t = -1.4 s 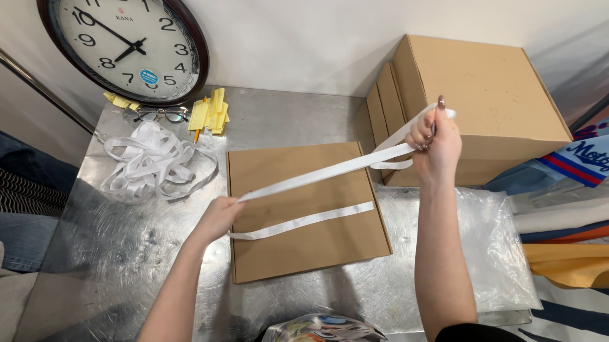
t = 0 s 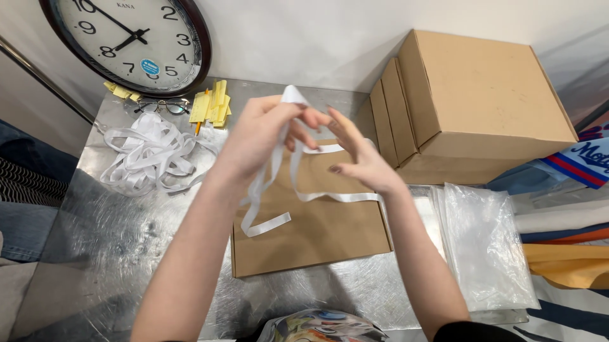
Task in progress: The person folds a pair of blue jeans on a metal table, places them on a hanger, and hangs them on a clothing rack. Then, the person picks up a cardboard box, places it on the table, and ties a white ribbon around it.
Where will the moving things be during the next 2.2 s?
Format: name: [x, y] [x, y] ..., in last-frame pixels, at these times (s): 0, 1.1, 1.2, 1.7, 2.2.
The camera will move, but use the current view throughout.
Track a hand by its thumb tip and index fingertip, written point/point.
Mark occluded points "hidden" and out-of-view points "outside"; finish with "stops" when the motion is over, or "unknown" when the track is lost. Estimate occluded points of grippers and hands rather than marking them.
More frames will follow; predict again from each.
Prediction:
white ribbon: [288, 143] [287, 143] [290, 153] [314, 169] [319, 161]
left hand: [306, 109]/[322, 125] [189, 137]/[199, 145] [211, 161]/[216, 163] [325, 203]/[318, 144] [300, 173]/[311, 182]
right hand: [322, 171]/[325, 112] [353, 156]/[366, 171] [351, 155]/[363, 170] [306, 181]/[316, 189] [312, 166]/[327, 168]

